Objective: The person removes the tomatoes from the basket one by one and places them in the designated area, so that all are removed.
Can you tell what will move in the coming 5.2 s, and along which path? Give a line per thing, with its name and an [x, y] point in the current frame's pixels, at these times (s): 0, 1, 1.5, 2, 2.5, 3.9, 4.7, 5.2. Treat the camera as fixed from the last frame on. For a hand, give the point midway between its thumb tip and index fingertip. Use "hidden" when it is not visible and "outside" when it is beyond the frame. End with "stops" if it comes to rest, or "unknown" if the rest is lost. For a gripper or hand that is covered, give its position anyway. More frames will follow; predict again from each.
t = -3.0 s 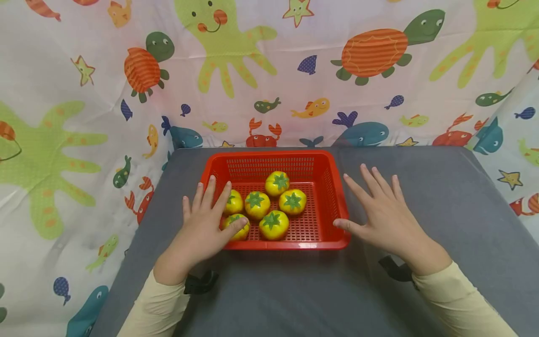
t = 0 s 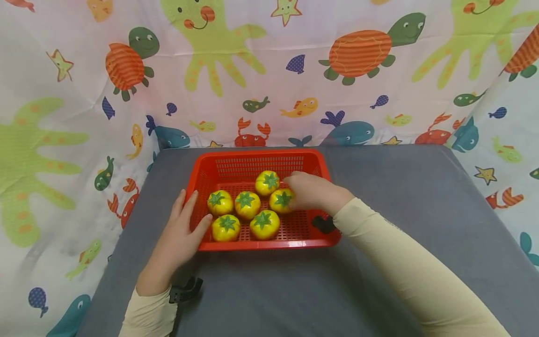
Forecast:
yellow tomato with green leaf top: [282, 201] [281, 202] [287, 182] [313, 158] [345, 159] [351, 185] stops
right hand: [284, 197] [281, 201] [290, 184] [314, 159] [344, 159] [352, 184] stops

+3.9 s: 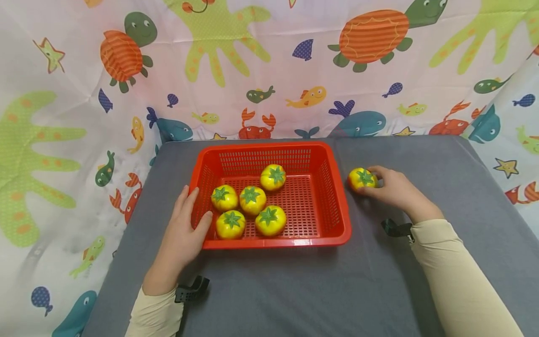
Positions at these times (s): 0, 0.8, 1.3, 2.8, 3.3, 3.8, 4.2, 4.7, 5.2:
right hand: [362, 179] [363, 180] [365, 180] [362, 161] [353, 156] [345, 153] [336, 150] [323, 149] [308, 151]

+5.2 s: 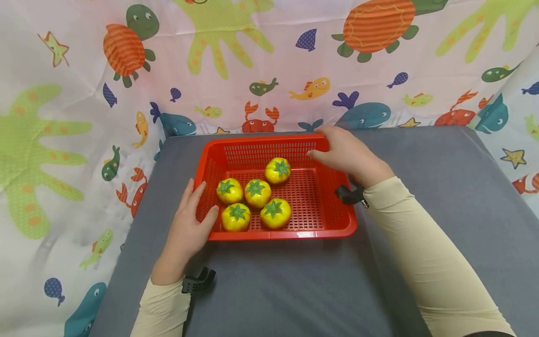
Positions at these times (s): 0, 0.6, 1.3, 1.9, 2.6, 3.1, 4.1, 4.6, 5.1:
right hand: [313, 143] [298, 144] [277, 150] [277, 157] [274, 165] stops

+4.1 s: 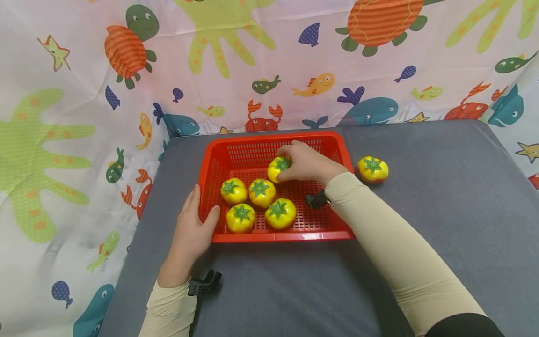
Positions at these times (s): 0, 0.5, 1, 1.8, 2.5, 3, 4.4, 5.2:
yellow tomato with green leaf top: [280, 169] [279, 170] [279, 169] [280, 170] [279, 167] [279, 167] [304, 154] [328, 146]
right hand: [278, 169] [277, 168] [276, 167] [277, 168] [277, 166] [276, 166] [302, 152] [325, 143]

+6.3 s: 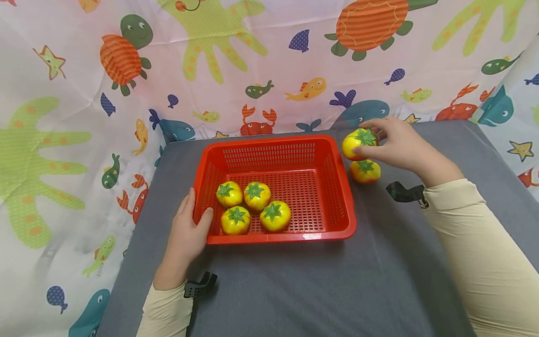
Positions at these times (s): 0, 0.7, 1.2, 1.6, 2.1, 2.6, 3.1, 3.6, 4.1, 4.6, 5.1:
yellow tomato with green leaf top: [359, 145] [388, 150] [395, 158] [397, 163] [399, 168] [401, 172] [400, 172] stops
right hand: [357, 140] [386, 145] [395, 153] [396, 159] [396, 164] [397, 166] [396, 166] [396, 167] [398, 167] [399, 166] [391, 160]

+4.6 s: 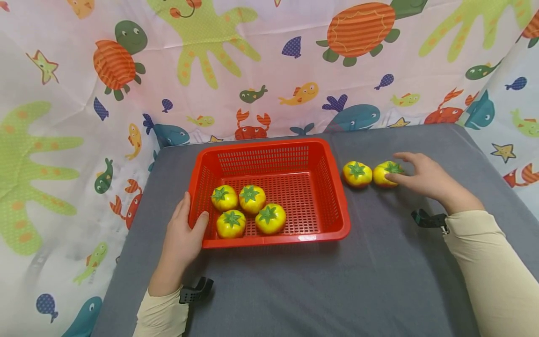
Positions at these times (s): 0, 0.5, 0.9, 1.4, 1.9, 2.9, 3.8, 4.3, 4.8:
right hand: [390, 167] [382, 162] [372, 160] [362, 157] [346, 154] [318, 158] [300, 162] [291, 165] [282, 171]

